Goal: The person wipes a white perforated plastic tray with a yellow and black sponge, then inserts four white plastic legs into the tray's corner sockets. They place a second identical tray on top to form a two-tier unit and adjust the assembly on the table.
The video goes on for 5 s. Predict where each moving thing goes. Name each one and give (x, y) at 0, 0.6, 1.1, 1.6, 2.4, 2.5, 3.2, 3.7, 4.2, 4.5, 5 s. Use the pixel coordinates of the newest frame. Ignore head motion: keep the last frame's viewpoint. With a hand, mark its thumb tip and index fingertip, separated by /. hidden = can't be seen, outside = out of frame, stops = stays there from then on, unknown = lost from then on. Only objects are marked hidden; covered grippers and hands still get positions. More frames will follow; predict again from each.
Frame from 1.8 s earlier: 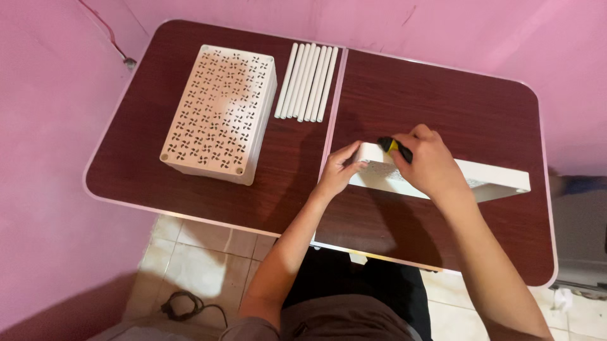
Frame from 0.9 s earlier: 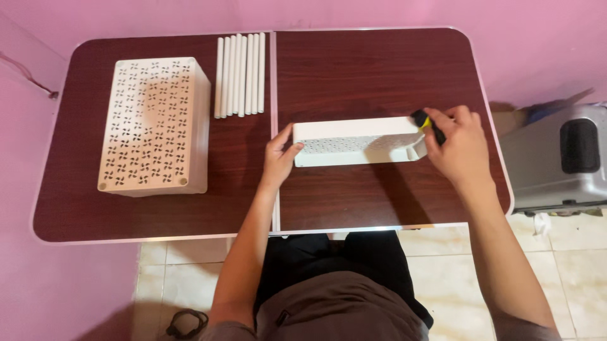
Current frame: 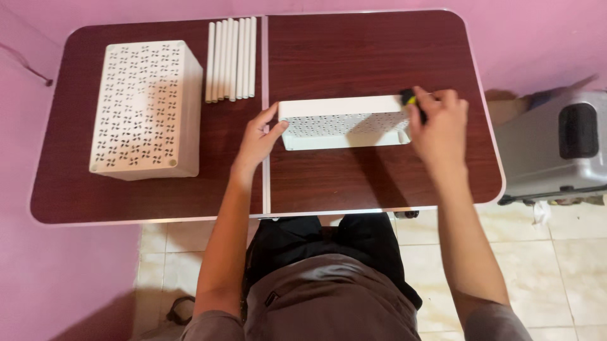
white perforated plastic tray: (349, 121) (369, 115) (366, 111) (372, 109) (369, 113) (368, 111) (364, 111) (361, 115) (360, 113) (328, 92) (274, 91)
yellow and black sponge: (413, 102) (380, 103) (397, 95) (453, 94) (448, 129) (453, 122) (456, 115) (431, 152) (395, 70) (300, 65) (341, 40)
left hand: (288, 122)/(283, 98) (356, 116)/(356, 100) (352, 112)/(354, 98) (364, 110)/(356, 103) (435, 111)/(438, 94) (435, 111)/(439, 94) (434, 110)/(437, 93) (431, 110)/(437, 91) (362, 87)/(365, 58) (297, 82)/(294, 55) (215, 81)/(216, 56)
right hand: (409, 108)/(416, 88) (380, 108)/(383, 90) (394, 100)/(402, 83) (450, 93)/(459, 79) (459, 103)/(451, 99) (459, 101)/(458, 94) (458, 110)/(465, 91) (437, 132)/(443, 117) (390, 82)/(395, 42) (302, 80)/(296, 36) (338, 45)/(338, 21)

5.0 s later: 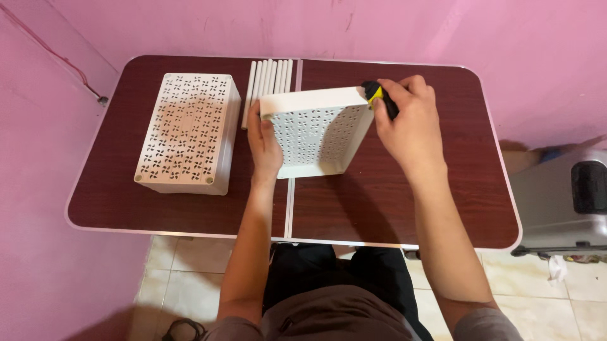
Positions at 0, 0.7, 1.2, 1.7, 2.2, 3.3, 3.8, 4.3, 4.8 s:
white perforated plastic tray: (313, 133) (319, 130) (312, 128) (314, 127) (310, 129) (314, 138) (312, 135) (339, 136) (342, 131)
yellow and black sponge: (379, 98) (294, 110) (359, 91) (293, 100) (373, 89) (289, 107) (352, 96) (402, 127) (392, 141)
left hand: (265, 120)/(267, 99) (273, 130)/(275, 106) (272, 116)/(263, 94) (278, 114)/(275, 102) (280, 114)/(276, 105) (281, 117)/(259, 94) (277, 116)/(261, 94) (362, 117)/(358, 98) (384, 113)/(377, 92)
right hand: (377, 102)/(379, 82) (296, 117)/(297, 96) (356, 97)/(358, 76) (296, 110)/(299, 86) (370, 94)/(375, 76) (288, 115)/(283, 95) (348, 103)/(346, 84) (398, 106)/(398, 90) (397, 113)/(393, 103)

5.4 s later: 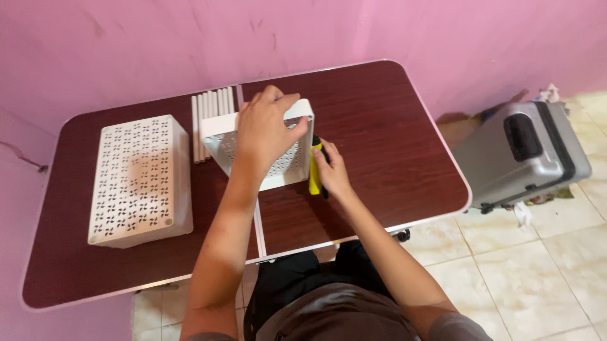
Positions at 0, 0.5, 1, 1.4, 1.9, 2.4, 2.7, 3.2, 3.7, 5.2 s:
white perforated plastic tray: (266, 147) (308, 158) (360, 158) (361, 156) (354, 158) (356, 156) (354, 156) (352, 155) stops
yellow and black sponge: (318, 168) (357, 151) (348, 150) (319, 152) (366, 137) (303, 150) (317, 147) (327, 147) (313, 149) (335, 141)
left hand: (306, 119)/(298, 97) (333, 136)/(319, 110) (316, 153)/(308, 137) (301, 161)/(296, 144) (300, 162)/(296, 144) (298, 162)/(292, 145) stops
right hand: (315, 149)/(314, 139) (355, 145)/(360, 126) (346, 156)/(346, 133) (320, 161)/(318, 140) (364, 141)/(366, 126) (305, 156)/(299, 142) (316, 156)/(306, 146) (329, 154)/(316, 147) (318, 158)/(304, 151) (338, 146)/(337, 131)

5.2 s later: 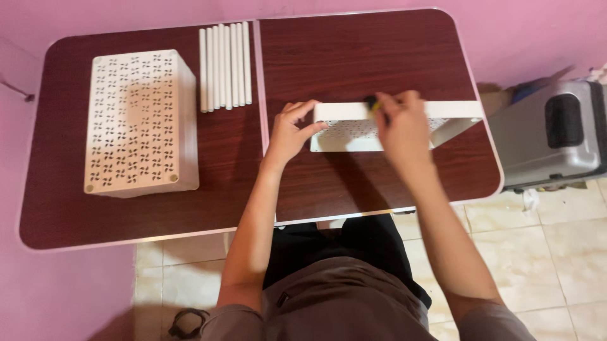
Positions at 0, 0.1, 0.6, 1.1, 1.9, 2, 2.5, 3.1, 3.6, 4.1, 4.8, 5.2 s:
white perforated plastic tray: (389, 124) (388, 124) (394, 128) (392, 128) (403, 124) (402, 124) (403, 126) (399, 129) (406, 129) (396, 133) (397, 131) (402, 125)
yellow and black sponge: (376, 107) (415, 104) (371, 106) (448, 105) (401, 113) (422, 111) (414, 114) (428, 110) (471, 110) (415, 111) (416, 105) (388, 103)
left hand: (326, 127)/(321, 103) (325, 127)/(322, 103) (329, 128)/(323, 103) (328, 127)/(322, 104) (380, 127)/(383, 107) (381, 127)/(381, 109) (385, 127)/(379, 108) (379, 129)/(375, 109) (375, 128)/(369, 109) (368, 132)/(366, 87) (362, 130)/(368, 76) (364, 126)/(367, 71)
right hand: (379, 113)/(380, 95) (417, 108)/(421, 92) (372, 112)/(378, 94) (446, 109)/(456, 89) (399, 120)/(406, 100) (424, 119)/(430, 99) (411, 121)/(419, 100) (426, 116)/(433, 96) (468, 113)/(477, 100) (413, 114)/(417, 100) (414, 108)/(416, 95) (388, 111)/(388, 96)

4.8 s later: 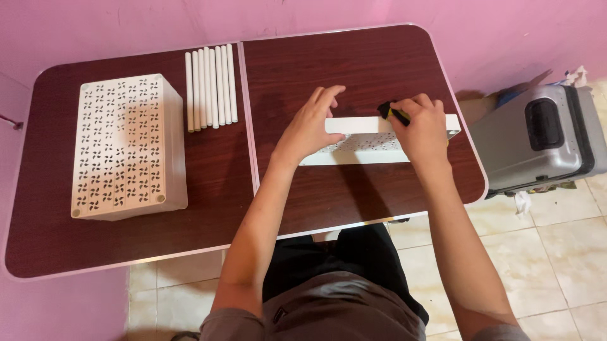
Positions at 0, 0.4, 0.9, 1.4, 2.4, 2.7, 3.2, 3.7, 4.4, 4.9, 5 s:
white perforated plastic tray: (377, 139) (381, 133) (387, 131) (386, 134) (382, 140) (383, 129) (365, 138) stops
yellow and black sponge: (395, 114) (368, 113) (354, 114) (376, 117) (422, 123) (503, 158) (456, 135) (446, 145) (445, 154) (429, 167) (443, 153)
left hand: (344, 140)/(346, 88) (346, 136)/(345, 84) (342, 131)/(344, 85) (345, 138)/(343, 93) (345, 139)/(347, 103) (371, 138)/(376, 90) (445, 136)/(449, 118) (454, 132)/(450, 112) (453, 134)/(452, 117) stops
right hand: (393, 117)/(394, 104) (369, 120)/(368, 106) (354, 121)/(355, 107) (372, 122)/(376, 107) (419, 126)/(428, 112) (501, 147)/(514, 139) (463, 124)/(466, 115) (461, 129)/(457, 122) (457, 138)/(455, 130) (443, 143)/(436, 141) (454, 137)/(451, 131)

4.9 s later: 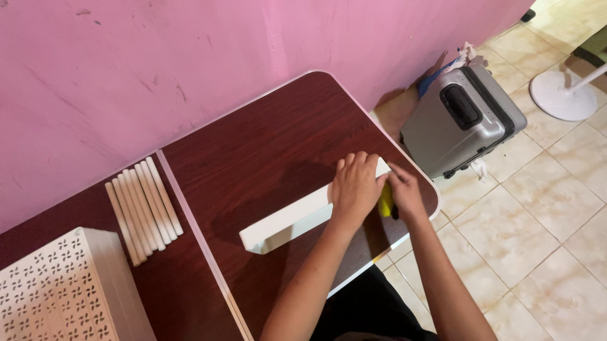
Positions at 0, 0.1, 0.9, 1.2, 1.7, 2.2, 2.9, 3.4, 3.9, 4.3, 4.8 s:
white perforated plastic tray: (313, 209) (313, 210) (319, 232) (317, 244) (298, 239) (297, 225) (305, 234) stops
yellow and black sponge: (387, 199) (392, 183) (394, 197) (391, 212) (386, 218) (295, 228) (267, 221) (263, 214) (270, 224) (264, 212) (270, 221)
left hand: (386, 176)/(374, 164) (385, 177)/(375, 163) (381, 185)/(369, 163) (367, 205)/(352, 177) (264, 185)/(251, 172) (236, 193)/(231, 189) (246, 201)/(242, 198) (244, 200)/(242, 200) (242, 202)/(242, 193) (256, 230)/(240, 194) (261, 234)/(246, 193)
right hand: (387, 172)/(380, 172) (393, 166)/(389, 159) (395, 180)/(391, 168) (386, 189)/(380, 182) (382, 203)/(379, 190) (293, 235)/(289, 217) (266, 227)/(260, 218) (260, 217)/(256, 210) (267, 230)/(263, 219) (261, 217)/(258, 205) (267, 226)/(262, 217)

